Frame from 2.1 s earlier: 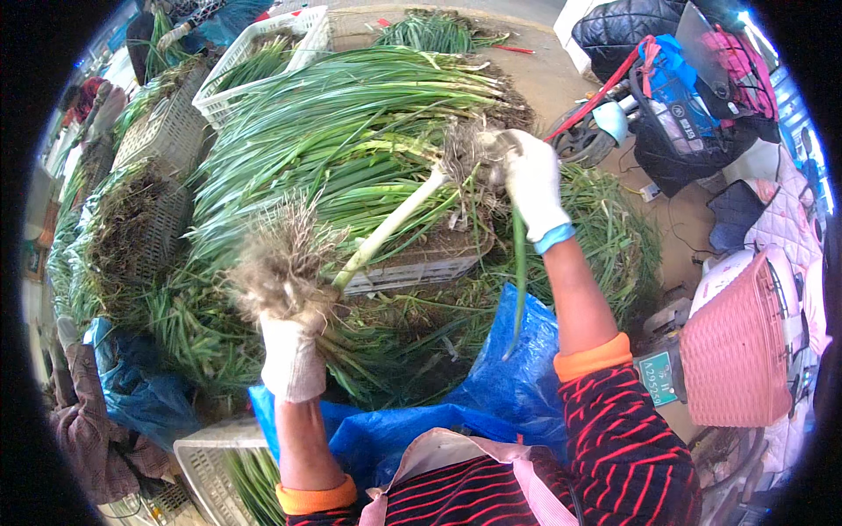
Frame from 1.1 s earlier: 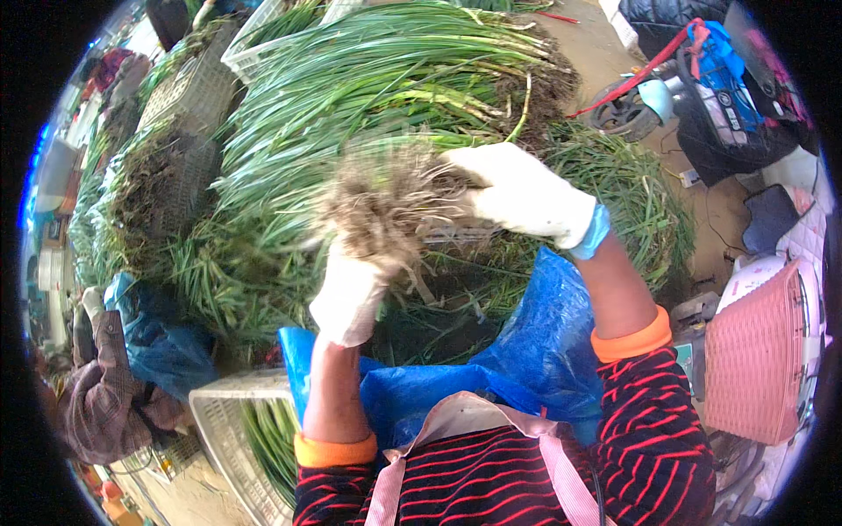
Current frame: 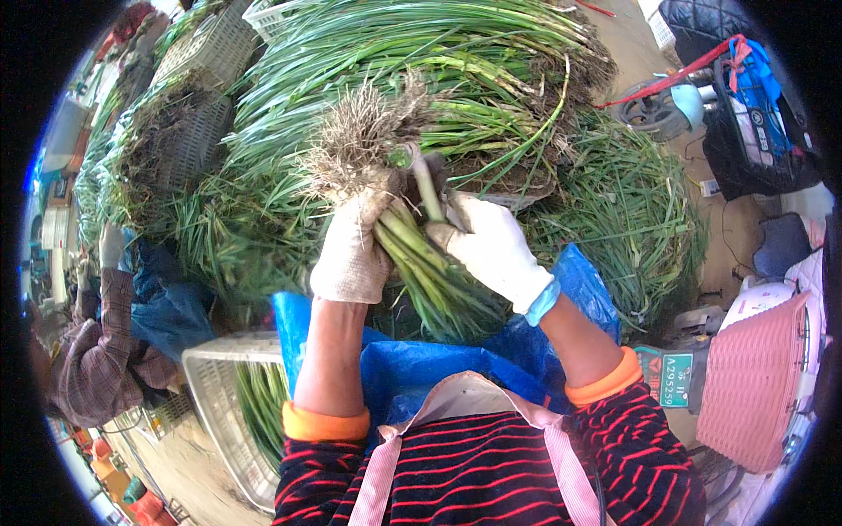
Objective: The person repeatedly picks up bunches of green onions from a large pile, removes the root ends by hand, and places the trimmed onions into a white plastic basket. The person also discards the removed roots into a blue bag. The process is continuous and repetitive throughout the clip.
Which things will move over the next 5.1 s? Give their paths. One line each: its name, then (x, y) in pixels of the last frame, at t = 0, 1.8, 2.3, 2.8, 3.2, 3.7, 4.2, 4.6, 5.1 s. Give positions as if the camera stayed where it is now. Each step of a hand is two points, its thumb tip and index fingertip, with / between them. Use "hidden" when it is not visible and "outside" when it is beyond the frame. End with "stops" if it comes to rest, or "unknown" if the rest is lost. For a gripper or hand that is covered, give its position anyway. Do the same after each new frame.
bunch of green onions: (401, 243) (175, 484) (232, 332) (319, 309) (363, 296) (322, 281) (295, 289) (279, 298) (307, 288)
left hand: (370, 182)/(386, 171) (104, 508)/(113, 508) (117, 351)/(130, 352) (219, 249)/(229, 249) (307, 220)/(313, 224) (219, 234)/(232, 236) (169, 274)/(180, 277) (170, 274)/(180, 282) (208, 252)/(221, 249)
right hand: (440, 227)/(442, 208) (386, 417)/(314, 392) (601, 195)/(607, 156) (378, 308)/(368, 285) (580, 134)/(557, 110) (461, 246)/(457, 202) (546, 214)/(539, 196) (377, 287)/(384, 264) (395, 278)/(395, 244)

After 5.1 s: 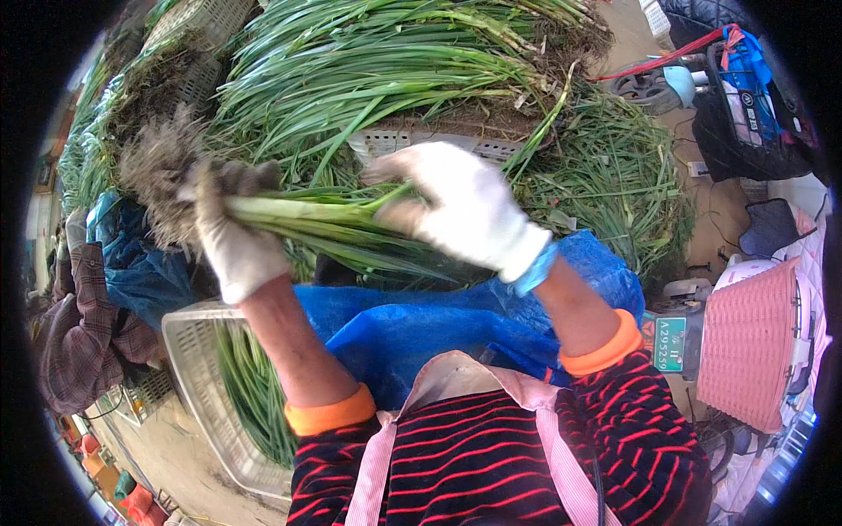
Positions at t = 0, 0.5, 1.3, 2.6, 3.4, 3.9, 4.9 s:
bunch of green onions: (303, 217) (318, 206) (276, 255) (462, 185) (444, 195) (441, 196) (427, 206)
thin green onion: (547, 124) (547, 124) (547, 124) (497, 105) (447, 110) (444, 121) (481, 139)
left hand: (197, 174)/(211, 172) (244, 156)/(263, 134) (120, 276)/(128, 211) (478, 144)/(466, 121) (449, 152)/(430, 131) (443, 149)/(447, 144) (441, 166)/(415, 138)
right hand: (399, 205)/(401, 171) (386, 219)/(393, 213) (534, 202)/(541, 194) (538, 76)/(522, 78) (472, 145)/(484, 125) (481, 145)/(483, 132) (570, 109)/(581, 111)

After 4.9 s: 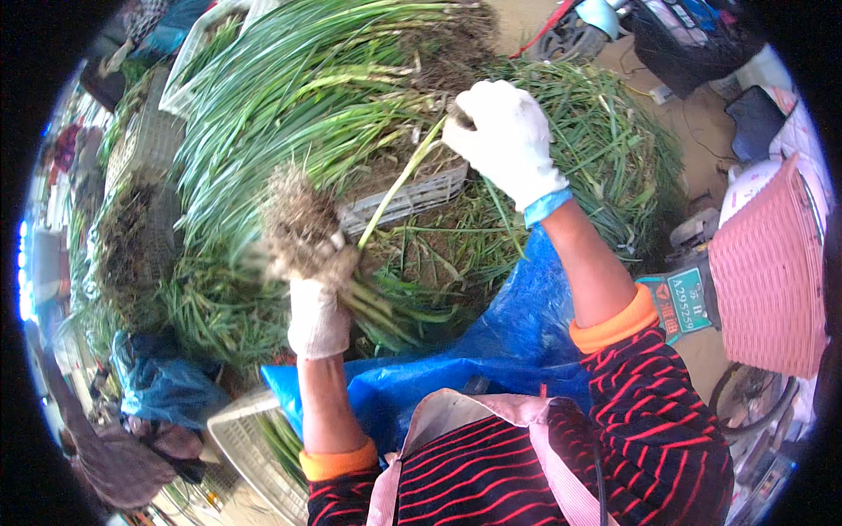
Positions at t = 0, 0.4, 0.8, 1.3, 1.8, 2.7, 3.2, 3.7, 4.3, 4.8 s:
bunch of green onions: (349, 289) (340, 306) (342, 300) (326, 309) (335, 288) (291, 319) (285, 322) (282, 307) (216, 351) (278, 299)
thin green onion: (392, 192) (376, 235) (389, 244) hidden hidden hidden hidden hidden hidden hidden
thick green onion: (349, 76) (349, 76) (349, 76) (349, 76) (349, 76) (349, 76) (336, 72) (314, 22) (240, 192) (251, 199)
left hand: (344, 251)/(319, 231) (333, 267)/(313, 247) (352, 273)/(343, 256) (309, 301)/(307, 275) (360, 302)/(340, 265) (272, 291)/(280, 266) (258, 282)/(256, 271) (258, 263)/(255, 265) (225, 314)/(191, 300) (273, 262)/(241, 239)
right hand: (456, 123)/(471, 117) (442, 181)/(427, 153) (410, 218)/(395, 193) (514, 132)/(514, 112) (441, 246)/(442, 243) (389, 85)/(392, 71) (404, 79)/(415, 75) (427, 28)/(437, 16) (386, 107)/(359, 77) (292, 141)/(324, 95)

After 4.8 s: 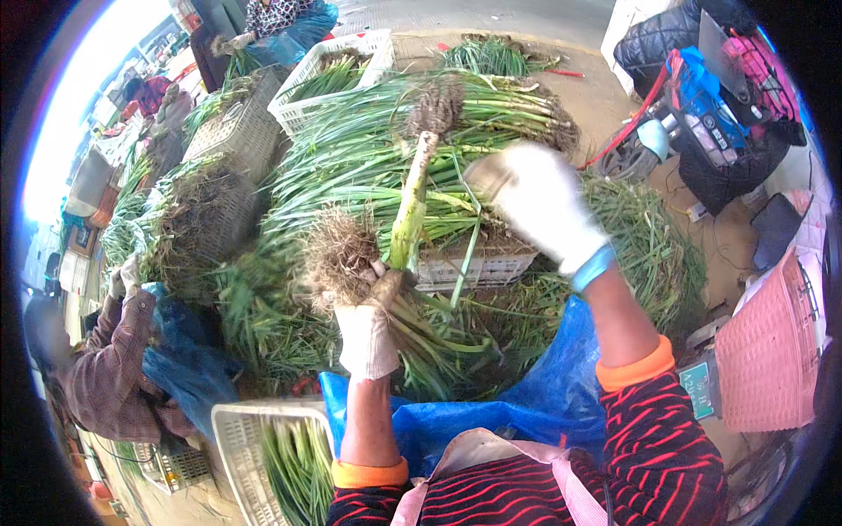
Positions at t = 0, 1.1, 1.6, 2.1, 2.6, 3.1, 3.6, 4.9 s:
bunch of green onions: (388, 309) (422, 315) (421, 317) (437, 337) (457, 425) (459, 452) (388, 483) (489, 408)
thick green onion: (408, 221) (473, 247) (478, 261) hidden hidden hidden hidden hidden
left hand: (398, 277)/(370, 250) (441, 300)/(421, 274) (440, 309)/(424, 283) (458, 344)/(447, 306) (467, 443)/(462, 390) (455, 461)/(454, 432) (342, 468)/(340, 426) (509, 417)/(512, 386)
right hand: (463, 193)/(482, 169) (514, 192)/(528, 206) (560, 189)/(555, 173) (479, 248)/(476, 216) (493, 399)/(480, 362) (473, 373)/(455, 357) (487, 355)/(488, 332) (509, 340)/(463, 320)

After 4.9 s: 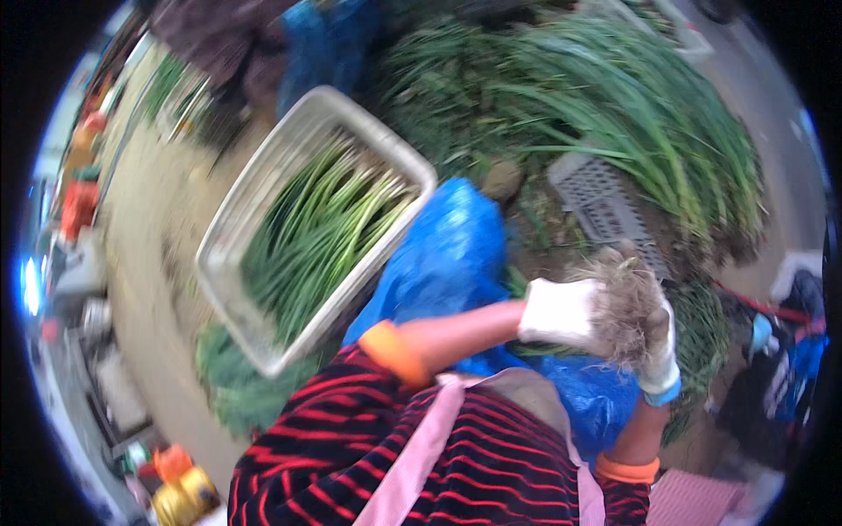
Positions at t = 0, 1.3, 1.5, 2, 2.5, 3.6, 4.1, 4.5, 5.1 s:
bunch of green onions: (599, 322) (592, 238) (587, 237) (632, 280) (624, 191) (628, 194) (633, 202) (621, 198) (613, 207)
green onion with muddy roots: (685, 176) (685, 176) (685, 176) (685, 176) (682, 165) (737, 204) (721, 219) (697, 229) (710, 244)
left hand: (600, 344)/(620, 325) (626, 227)/(621, 218) (618, 228)/(612, 217) (633, 295)/(641, 286) (646, 178)/(642, 179) (656, 192)/(653, 173) (655, 204)/(656, 185) (641, 208)/(630, 183) (628, 211)/(631, 193)
right hand: (686, 292)/(655, 248) (569, 237)/(564, 242) (569, 237)/(561, 244) (653, 252)/(665, 227) (679, 186)/(680, 189) (753, 213)/(763, 209) (721, 234)/(713, 240) (740, 274)/(761, 272) (726, 283)/(726, 267)

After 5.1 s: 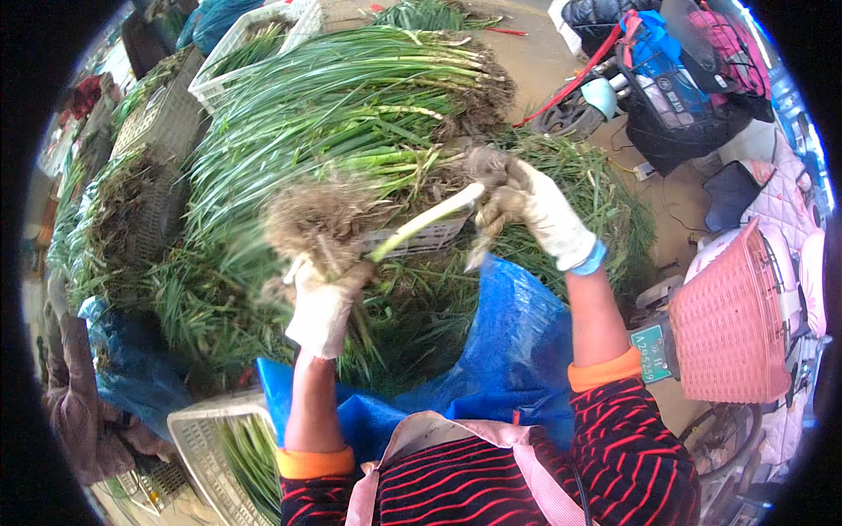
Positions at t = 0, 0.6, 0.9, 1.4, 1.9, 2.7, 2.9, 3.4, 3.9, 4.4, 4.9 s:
bunch of green onions: (345, 283) (347, 295) (325, 299) (272, 302) (276, 315) (273, 318) (274, 318) (263, 313) (255, 314) (265, 319) (278, 318)
green onion with muddy roots: (421, 221) (375, 296) hidden hidden hidden hidden hidden hidden hidden hidden hidden
left hand: (357, 267)/(345, 249) (362, 266)/(361, 239) (332, 271)/(317, 249) (240, 280)/(248, 250) (245, 283)/(248, 260) (195, 290)/(208, 268) (202, 293)/(215, 270) (187, 283)/(202, 262) (167, 291)/(179, 278) (212, 278)/(227, 265) (246, 277)/(247, 271)
right hand: (508, 180)/(497, 158) (355, 248)/(363, 230) (476, 138)/(459, 119) (308, 305)/(314, 239) (506, 148)/(515, 130) (409, 246)/(394, 217) (332, 309)/(327, 290) (527, 152)/(532, 122) (463, 282)/(465, 269) (457, 268)/(461, 254) (463, 79)/(470, 67)

